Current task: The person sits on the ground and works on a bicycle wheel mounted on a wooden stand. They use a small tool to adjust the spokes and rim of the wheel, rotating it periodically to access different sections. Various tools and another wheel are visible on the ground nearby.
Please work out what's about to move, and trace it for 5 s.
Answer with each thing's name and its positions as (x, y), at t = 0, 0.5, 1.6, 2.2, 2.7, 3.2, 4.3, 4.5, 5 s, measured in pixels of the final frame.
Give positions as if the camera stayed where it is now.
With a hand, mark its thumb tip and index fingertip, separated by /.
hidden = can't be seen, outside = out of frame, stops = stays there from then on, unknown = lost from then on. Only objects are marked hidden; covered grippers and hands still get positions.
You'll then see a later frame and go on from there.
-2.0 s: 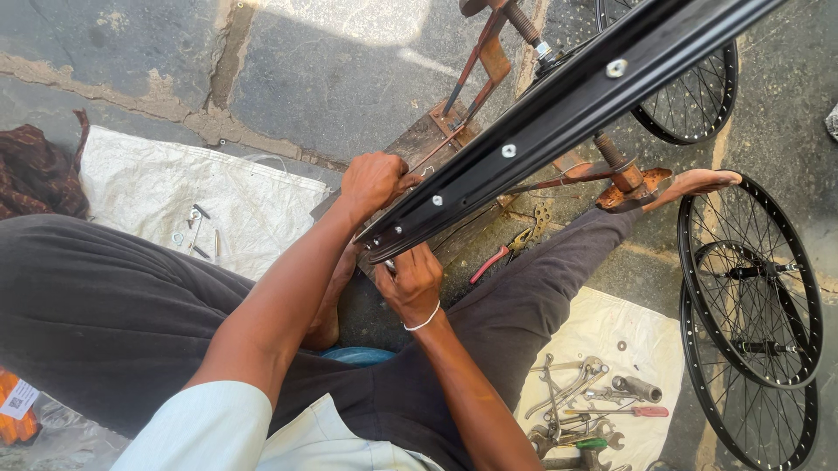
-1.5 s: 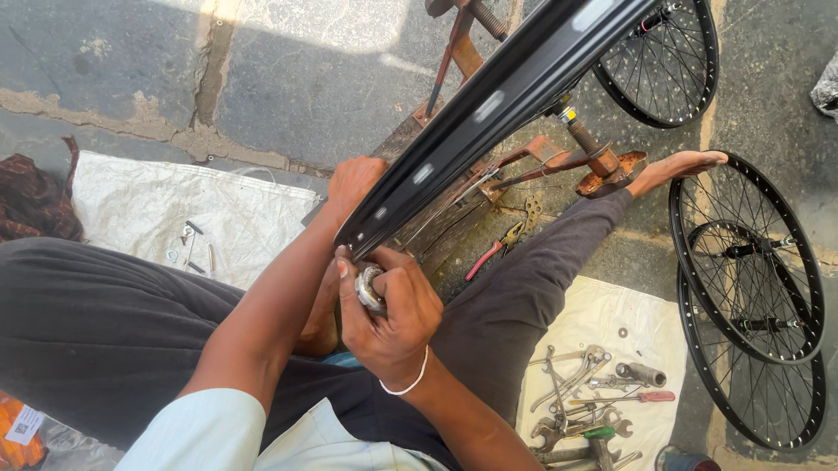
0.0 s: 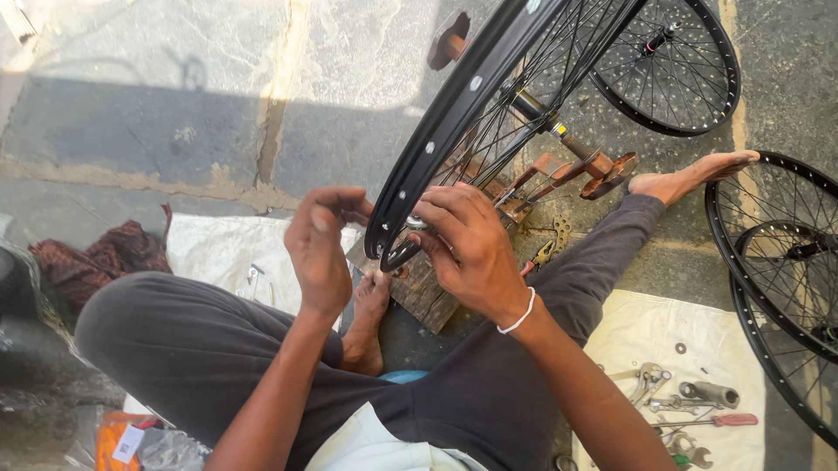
black spoked bicycle wheel: (491, 105) (525, 107) (461, 137) (452, 138) (450, 141) (451, 143) (452, 141) (455, 143) (470, 129)
small round metal spoke wrench: (416, 218) hidden (437, 248) (433, 246) (432, 245) (432, 246) (431, 247) (433, 248) (405, 247)
left hand: (329, 209)/(356, 195) (399, 196)/(400, 184) (299, 233)/(322, 240) (366, 259)/(370, 257) (391, 274)/(376, 245) (395, 270)/(380, 252) (390, 268)/(375, 254) (398, 270)/(383, 252) (388, 281)/(364, 234)
right hand: (412, 244)/(415, 207) (416, 217)/(421, 175) (434, 260)/(440, 248) (426, 258)/(432, 246) (426, 257)/(430, 245) (426, 258)/(430, 246) (426, 258)/(430, 246) (426, 260)/(431, 249) (411, 261)/(412, 238)

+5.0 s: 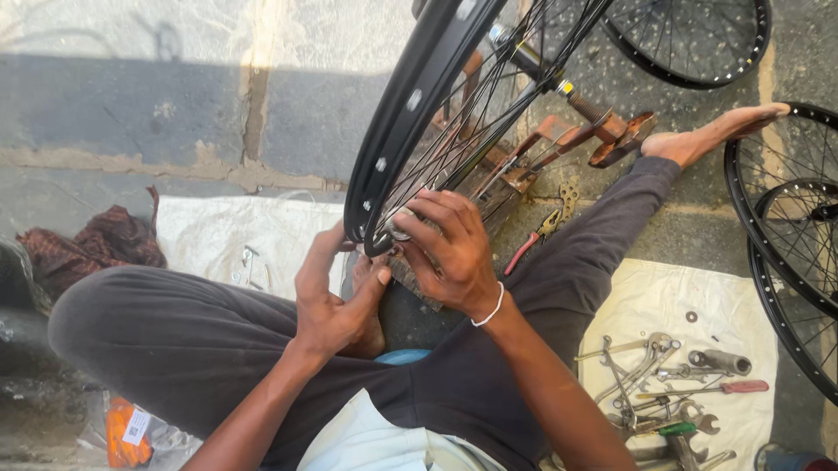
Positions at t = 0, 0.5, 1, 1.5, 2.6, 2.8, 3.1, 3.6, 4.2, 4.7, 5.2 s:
black spoked bicycle wheel: (471, 89) (532, 18) (543, 17) (549, 15) (555, 52) (549, 56) (534, 76) (490, 96) (476, 102) (473, 104) (470, 107)
small round metal spoke wrench: (399, 225) hidden hidden hidden (666, 65) (661, 65) (662, 72) (488, 229) hidden hidden hidden
left hand: (379, 263)/(351, 212) (421, 177)/(398, 103) (431, 173)/(413, 102) (434, 178)/(405, 90) (443, 117)/(458, 108) (437, 126)/(456, 114) (472, 77)/(467, 17) (299, 201)/(317, 202) (363, 232)/(370, 233) (399, 255)/(387, 235) (402, 248)/(391, 237)
right hand: (406, 240)/(406, 215) (417, 139)/(428, 71) (425, 140)/(428, 70) (415, 122)/(455, 93) (653, 71)/(664, 76) (650, 69)/(660, 75) (649, 75)/(661, 78) (488, 223)/(490, 237) (450, 203)/(456, 229) stops

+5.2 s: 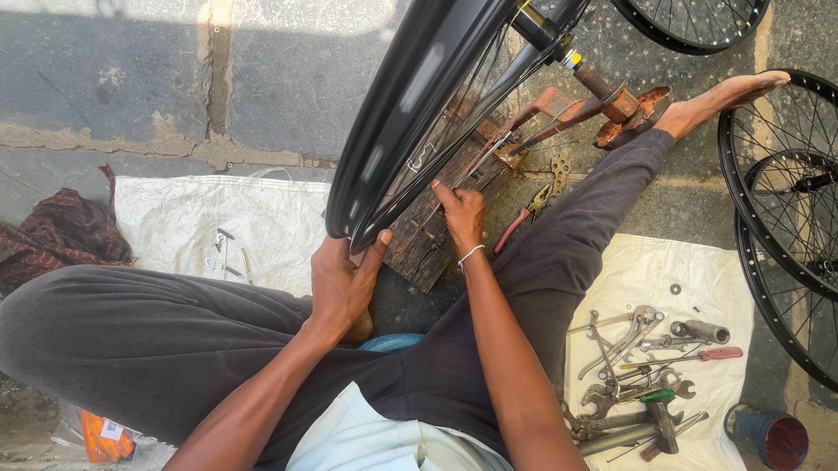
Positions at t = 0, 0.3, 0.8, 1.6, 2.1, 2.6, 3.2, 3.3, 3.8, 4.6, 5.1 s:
black spoked bicycle wheel: (458, 76) (460, 76) (478, 71) (470, 65) (509, 38) (555, 0) (572, 57) (547, 53) (463, 74) (452, 78) (447, 81)
small round metal spoke wrench: hidden hidden hidden (454, 203) hidden hidden (524, 18) (549, 67) (456, 210) hidden hidden
left hand: (386, 234)/(374, 222) (387, 235)/(373, 219) (414, 182)/(361, 111) (383, 240)/(365, 215) (392, 241)/(348, 166) (417, 189)/(390, 104) (526, 80)/outside (486, 97)/outside (286, 190)/(301, 191) (389, 235)/(375, 212) (386, 235)/(372, 214)
right hand: (434, 182)/(446, 212) (434, 181)/(442, 209) (436, 180)/(444, 208) (441, 192)/(457, 205) (400, 221)/(390, 168) (414, 125)/(444, 96) (504, 71)/(516, 49) (525, 115)/(537, 100) (438, 196)/(456, 223) (431, 186)/(445, 218) (430, 186)/(444, 219)

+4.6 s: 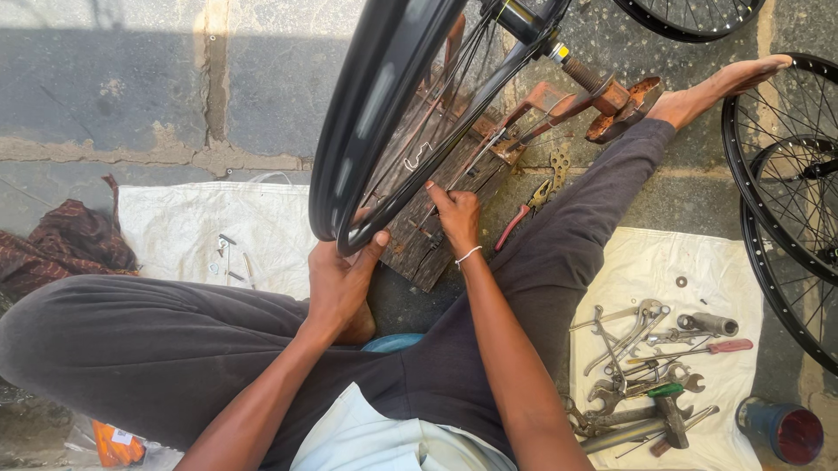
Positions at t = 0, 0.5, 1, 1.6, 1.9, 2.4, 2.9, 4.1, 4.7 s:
black spoked bicycle wheel: (443, 76) (437, 79) (451, 74) (436, 71) (436, 64) (505, 24) outside (448, 74) (443, 72)
small round metal spoke wrench: hidden hidden hidden hidden (449, 190) (440, 173) (414, 123) hidden hidden
left hand: (383, 238)/(369, 215) (380, 237)/(366, 216) (408, 140)/(347, 58) (382, 236)/(368, 215) (348, 252)/(330, 218) (372, 227)/(332, 152) (404, 187)/(379, 92) (319, 209)/(328, 209) (357, 229)/(366, 229)
right hand: (430, 185)/(446, 217) (429, 186)/(444, 218) (427, 185)/(441, 216) (426, 185)/(443, 216) (429, 199)/(444, 200) (376, 194)/(375, 139) (392, 144)/(423, 87) (429, 192)/(443, 222) (426, 188)/(431, 216)

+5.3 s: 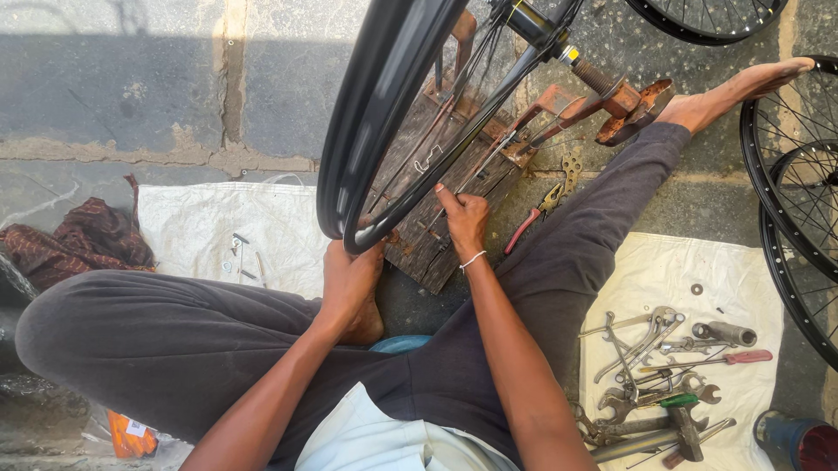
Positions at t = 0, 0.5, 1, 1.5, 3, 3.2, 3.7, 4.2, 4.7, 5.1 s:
black spoked bicycle wheel: (448, 76) (437, 75) (437, 75) (437, 75) (445, 71) (444, 66) outside outside outside (479, 49)
small round metal spoke wrench: hidden hidden hidden hidden hidden (431, 200) (465, 175) (508, 143) (566, 100) (518, 243)
left hand: (381, 233)/(383, 232) (383, 233)/(381, 224) (396, 235)/(377, 207) (394, 234)/(378, 213) (385, 241)/(372, 216) (367, 257)/(350, 226) (402, 189)/(360, 94) (429, 166)/(408, 44) (404, 132)/(395, 47) (381, 141)/(376, 148)
right hand: (440, 188)/(452, 220) (439, 184)/(457, 217) (438, 184)/(453, 217) (439, 186)/(454, 218) (441, 191)/(461, 215) (427, 220)/(438, 204) (397, 153)/(402, 85) (414, 132)/(443, 74) (560, 130)/(565, 122) (517, 248)/(516, 250)

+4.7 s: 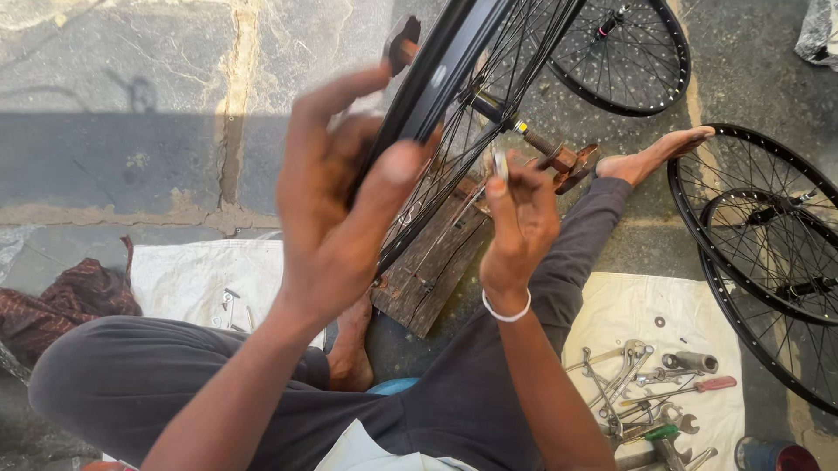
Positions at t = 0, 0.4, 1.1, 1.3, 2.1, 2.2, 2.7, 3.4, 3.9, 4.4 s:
black spoked bicycle wheel: (471, 105) (438, 128) (473, 144) (472, 143) (445, 137) (444, 138) (444, 142) (395, 137) (410, 144) (402, 143)
small round metal spoke wrench: (501, 166) (484, 289) (469, 294) (450, 293) (367, 294) (365, 296) (367, 292) (327, 298) (359, 291) (340, 311)
left hand: (378, 191)/(369, 135) (357, 204)/(353, 210) (385, 227)/(384, 225) (387, 225)/(382, 227) (385, 227)/(372, 235) (386, 227)/(372, 235) (382, 230)/(374, 232) (388, 231)/(381, 232) stops
right hand: (500, 188)/(503, 183) (483, 293)/(483, 296) (466, 299)/(468, 301) (445, 299)/(449, 298) (352, 290)/(369, 292) (352, 290)/(367, 293) (356, 286)/(367, 287) (300, 274)/(331, 296) (354, 287)/(363, 288) (328, 297)/(348, 306)

